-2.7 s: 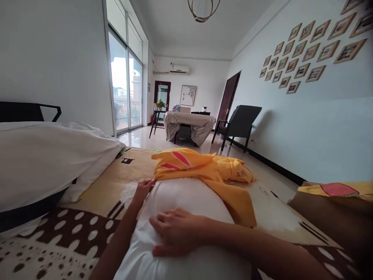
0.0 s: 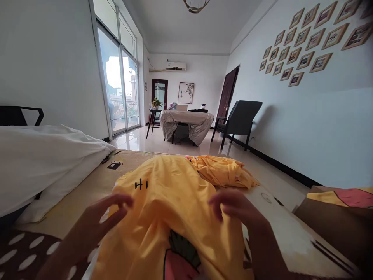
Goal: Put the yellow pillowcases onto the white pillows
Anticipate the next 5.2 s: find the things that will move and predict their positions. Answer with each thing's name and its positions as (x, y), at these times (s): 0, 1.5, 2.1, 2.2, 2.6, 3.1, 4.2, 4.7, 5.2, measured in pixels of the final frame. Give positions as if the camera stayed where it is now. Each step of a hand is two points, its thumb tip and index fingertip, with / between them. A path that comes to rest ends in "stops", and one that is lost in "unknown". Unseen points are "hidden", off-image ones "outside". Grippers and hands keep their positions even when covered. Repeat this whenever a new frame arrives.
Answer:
yellow cartoon-print pillowcase: (170, 214) (168, 207) (165, 210) (164, 209) (166, 208) (165, 207) stops
left hand: (130, 207)/(133, 196) (136, 196)/(132, 205) (136, 197)/(127, 211) (137, 197)/(130, 208) (138, 197)/(139, 194) (132, 192)/(132, 195) (134, 192)/(132, 195) (136, 203)/(142, 195) (135, 197)/(138, 191)
right hand: (217, 210)/(206, 207) (193, 184)/(197, 190) (191, 187)/(192, 186) (191, 188)/(192, 188) (190, 196)/(188, 191) (191, 193)/(188, 188) (188, 188)/(188, 197) (187, 203)/(179, 193) (190, 194)/(186, 194)

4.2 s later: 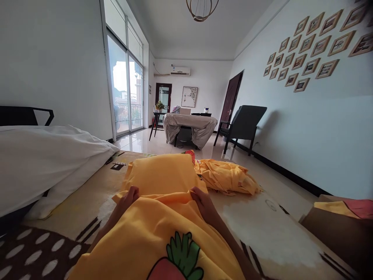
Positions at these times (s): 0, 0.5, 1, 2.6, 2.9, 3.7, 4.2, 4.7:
yellow cartoon-print pillowcase: (166, 208) (165, 209) (166, 208) (163, 208) (165, 212) (162, 200) (164, 188) (166, 184)
left hand: (138, 194)/(136, 196) (140, 204)/(146, 196) (138, 198)/(142, 193) unknown
right hand: (190, 192)/(191, 200) (190, 206)/(181, 196) (193, 197)/(189, 198) (185, 199)/(186, 205) (195, 197)/(200, 207) (201, 192)/(201, 176) (204, 204)/(199, 189) (212, 208)/(202, 205)

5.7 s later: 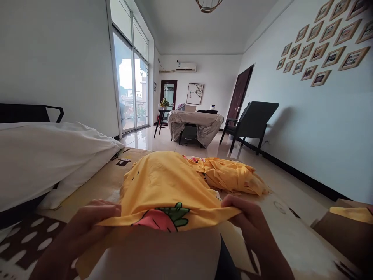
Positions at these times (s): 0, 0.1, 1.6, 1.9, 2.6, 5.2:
yellow cartoon-print pillowcase: (165, 194) (165, 191) (167, 177) (169, 177) (167, 171) hidden
white pillow with navy stripe: (163, 254) (163, 254) (163, 254) (163, 254) (163, 254) (158, 178)
right hand: (228, 210)/(224, 216) (223, 203)/(218, 206) (204, 186)/(215, 176) (214, 192)/(209, 193) (218, 181)/(215, 177) (223, 188)/(221, 179)

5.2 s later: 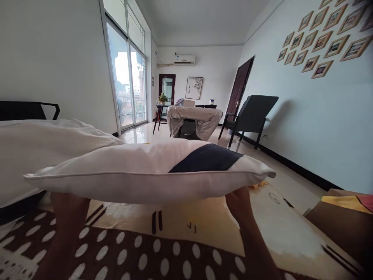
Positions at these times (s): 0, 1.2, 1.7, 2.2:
white pillow with navy stripe: (154, 171) (170, 215) (168, 208) (162, 210)
right hand: (218, 180)/(217, 172) (215, 202)/(205, 207) (178, 224)/(189, 239) (172, 224)/(182, 238)

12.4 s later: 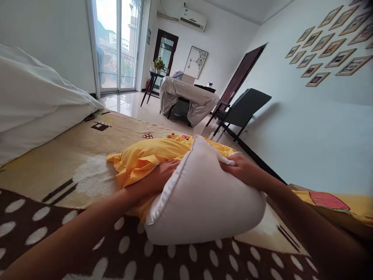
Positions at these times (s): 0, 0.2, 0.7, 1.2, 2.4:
white pillow with navy stripe: (204, 198) (206, 216) (205, 232) (183, 226) (192, 209)
left hand: (181, 172)/(187, 173) (186, 187)/(186, 177) (174, 181)/(178, 180) (169, 163)/(166, 166) (177, 183)/(182, 183)
right hand: (214, 162)/(224, 173) (224, 183)/(237, 195) (225, 206)/(239, 220) (194, 197)/(196, 199) (197, 163)/(198, 165)

